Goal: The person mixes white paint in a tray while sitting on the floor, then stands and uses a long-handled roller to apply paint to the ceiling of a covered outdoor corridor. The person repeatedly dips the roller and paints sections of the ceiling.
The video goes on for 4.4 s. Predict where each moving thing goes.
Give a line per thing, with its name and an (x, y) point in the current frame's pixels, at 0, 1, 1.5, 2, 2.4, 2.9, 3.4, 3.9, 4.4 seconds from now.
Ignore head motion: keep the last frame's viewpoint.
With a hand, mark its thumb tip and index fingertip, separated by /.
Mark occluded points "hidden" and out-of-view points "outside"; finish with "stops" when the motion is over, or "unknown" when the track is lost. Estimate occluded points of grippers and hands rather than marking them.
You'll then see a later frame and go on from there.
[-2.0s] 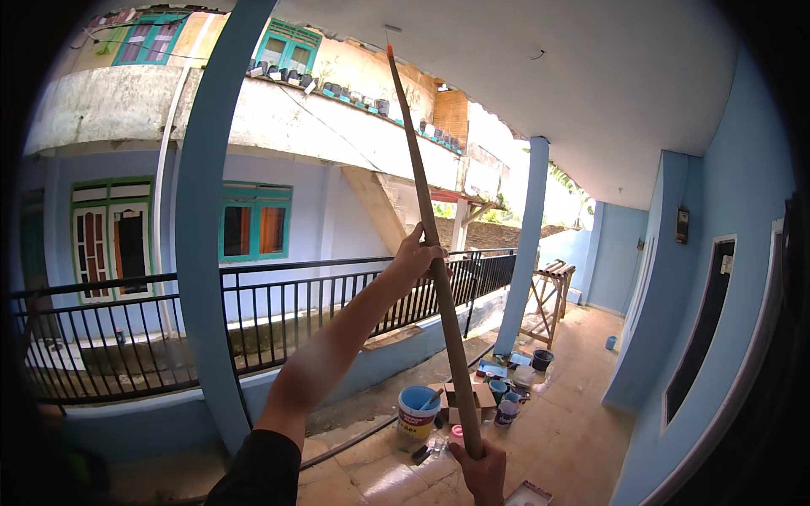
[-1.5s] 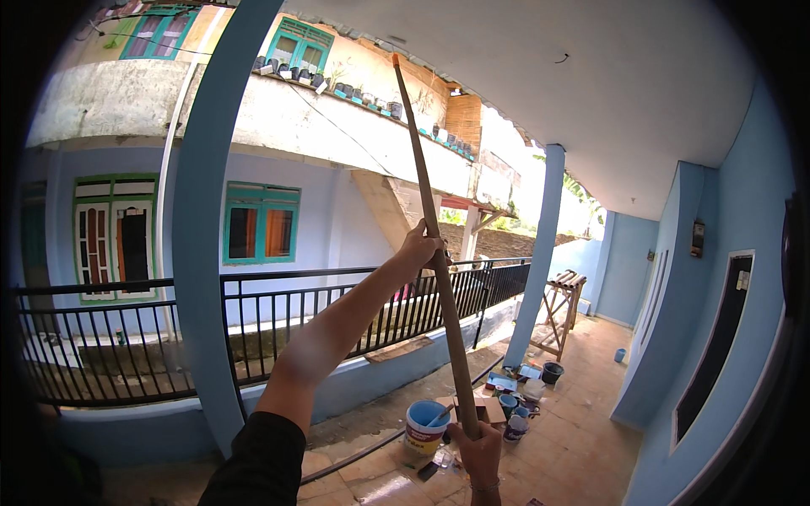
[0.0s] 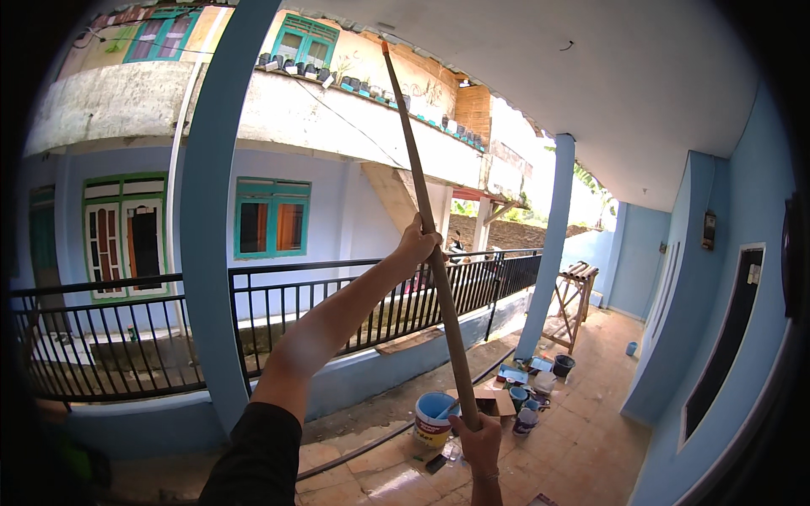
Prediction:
long-handled paint roller: (427, 218) (493, 243) (453, 213) (509, 258) (516, 251) (460, 211) (485, 263) (470, 247) (429, 234)
left hand: (439, 239)/(433, 221) (511, 288)/(499, 255) (463, 230)/(458, 215) (527, 295)/(512, 266) (537, 293)/(523, 264) (473, 228)/(467, 214) (503, 305)/(492, 276) (488, 285)/(477, 250) (445, 262)/(440, 258)
right hand: (450, 417)/(463, 423) (499, 488)/(510, 495) (477, 388)/(485, 393) (516, 473)/(526, 481) (524, 480)/(536, 490) (484, 380)/(493, 391) (494, 466)/(503, 475) (481, 476)/(494, 482) (445, 442)/(459, 450)

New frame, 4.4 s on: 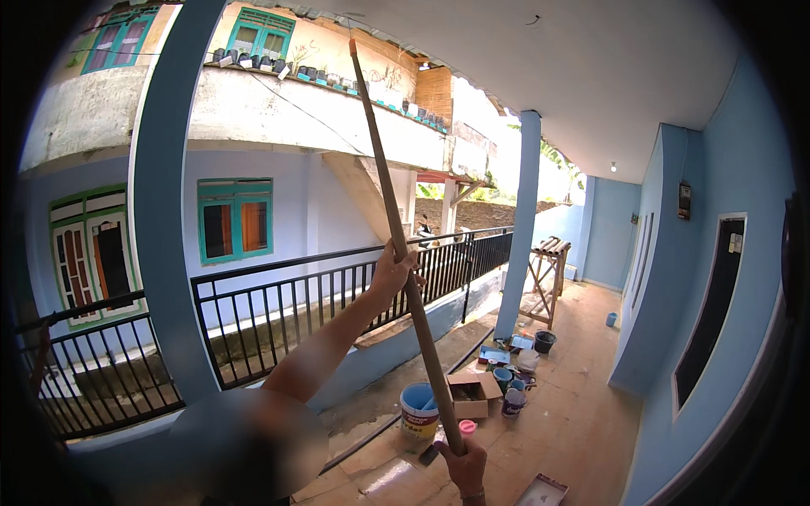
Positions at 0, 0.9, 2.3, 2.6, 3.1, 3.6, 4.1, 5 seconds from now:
long-handled paint roller: (394, 221) outside outside outside outside outside outside outside

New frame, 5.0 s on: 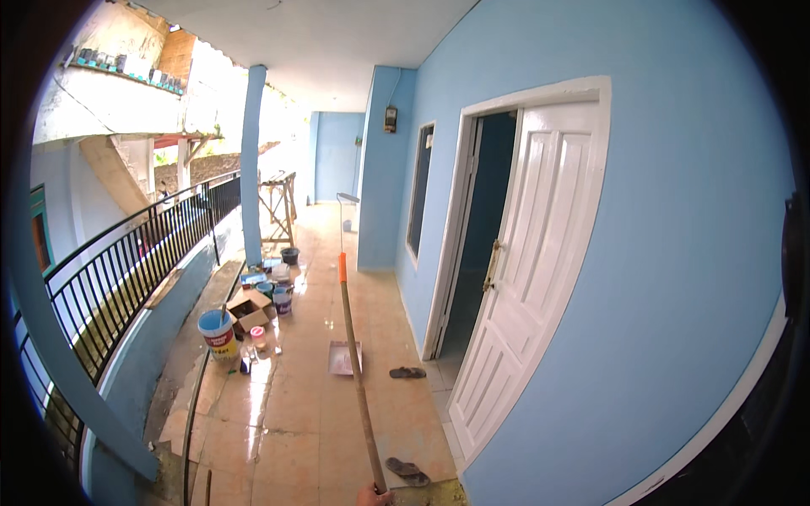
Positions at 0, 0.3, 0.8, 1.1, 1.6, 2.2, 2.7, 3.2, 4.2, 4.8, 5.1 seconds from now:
long-handled paint roller: (359, 386) (368, 324) (281, 253) (221, 240) (169, 222) (184, 170) (177, 154) (182, 149) (182, 171) (178, 157) (175, 147)
left hand: (392, 491)/(385, 488) (376, 480)/(379, 471) outside outside (252, 505)/outside (254, 392)/(247, 394) (227, 356)/(219, 363) (212, 289)/(208, 296) (228, 333)/(220, 335) (215, 300)/(211, 305) (201, 263)/(198, 266)
right hand: outside outside (261, 457)/(267, 465) (171, 392)/(181, 412) (144, 302)/(143, 318) (184, 190)/(180, 196) (176, 158)/(172, 164) (176, 143)/(178, 148) (174, 179)/(176, 174) (172, 160)/(175, 158) (170, 143)/(172, 142)

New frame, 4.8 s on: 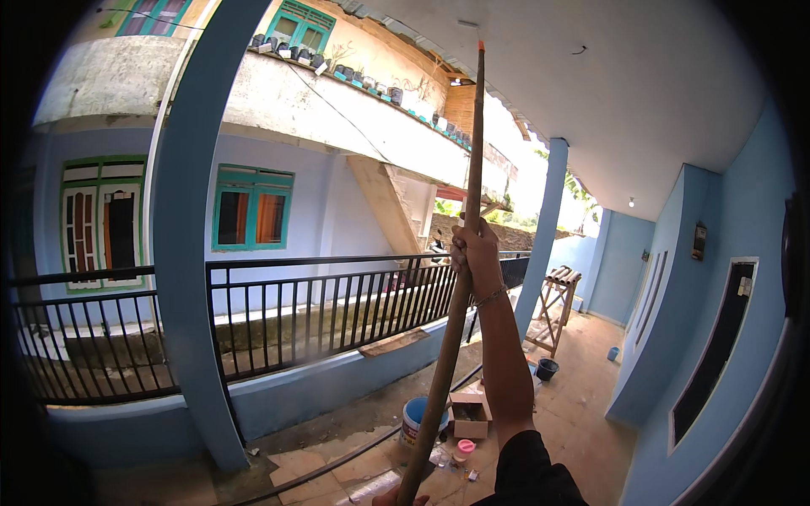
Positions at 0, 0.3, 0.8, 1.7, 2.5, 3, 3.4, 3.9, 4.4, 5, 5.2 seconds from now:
long-handled paint roller: (471, 228) (468, 204) (447, 209) (409, 219) (428, 195) (379, 230) (332, 213) (342, 187) (344, 185) (254, 197) (258, 184)
left hand: (428, 500)/(418, 496) (443, 424)/(436, 422) (410, 443)/(398, 440) outside (406, 396)/(394, 393) outside/(320, 502) outside (292, 422)/(277, 425) (294, 394)/(285, 392) (219, 493)/(213, 490) (213, 453)/(212, 447)
right hand: (456, 227)/(463, 225) (457, 194)/(461, 195) (434, 208)/(438, 201) (403, 212)/(409, 202) (426, 181)/(429, 179) (364, 232)/(375, 217) (328, 214)/(339, 199) (357, 163)/(361, 164) (355, 171)/(360, 170) (271, 188)/(280, 186) (292, 157)/(299, 157)

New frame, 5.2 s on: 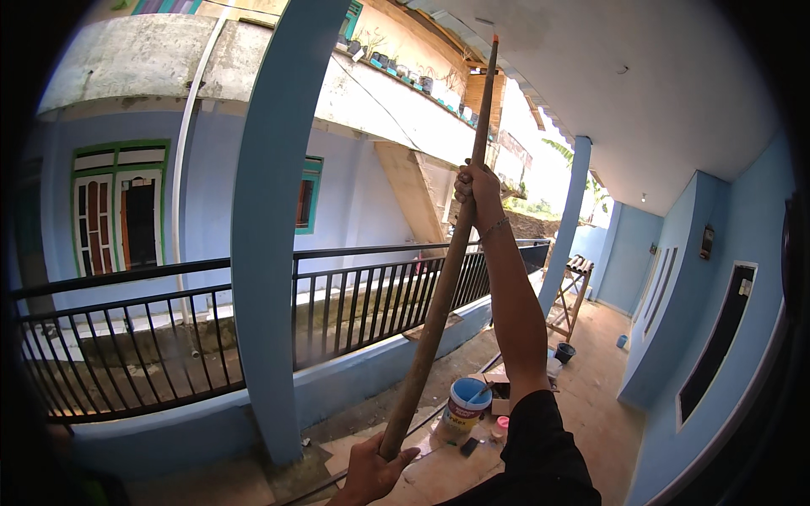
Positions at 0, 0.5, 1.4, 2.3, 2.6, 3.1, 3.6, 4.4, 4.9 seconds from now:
long-handled paint roller: (471, 196) (466, 182) (503, 232) (493, 193) (494, 201) (510, 268) (564, 263) (550, 213) (563, 255)
left hand: (419, 452)/(399, 448) (426, 386)/(408, 387) (405, 501)/(394, 501) (464, 350)/(449, 357) (457, 391)/(441, 393) outside/(411, 505) outside (508, 387)/(494, 392) (468, 490)/(457, 489)
right hand: (463, 166)/(468, 167) (458, 159)/(460, 161) (485, 237)/(489, 221) (485, 178)/(488, 178) (485, 196)/(486, 190) (493, 279)/(498, 258) (549, 270)/(550, 252) (539, 193)/(540, 192) (550, 262)/(551, 248)

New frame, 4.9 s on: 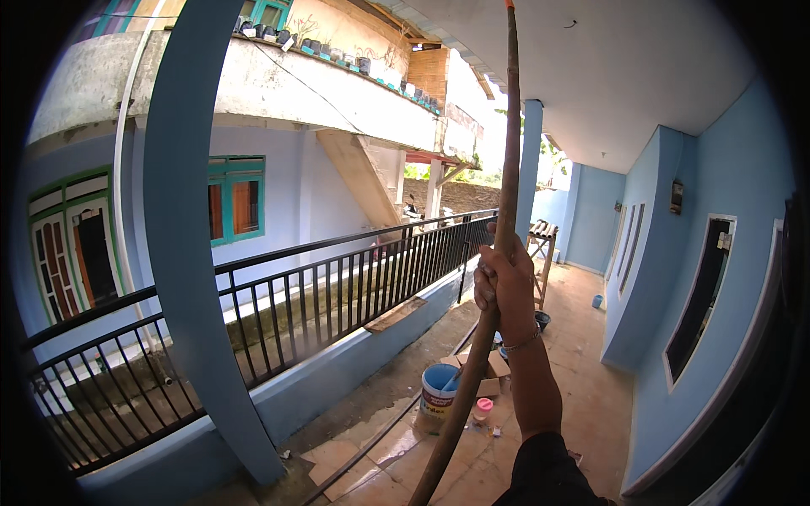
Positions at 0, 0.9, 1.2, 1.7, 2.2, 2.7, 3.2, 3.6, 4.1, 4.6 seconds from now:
long-handled paint roller: (505, 234) (486, 189) (498, 266) (526, 343) outside outside outside outside outside outside
left hand: outside (446, 425)/(431, 427) outside/(420, 496) outside/(478, 498) outside outside outside outside outside outside
right hand: (484, 247)/(486, 227) (475, 181)/(478, 179) (478, 302)/(483, 284) outside unknown

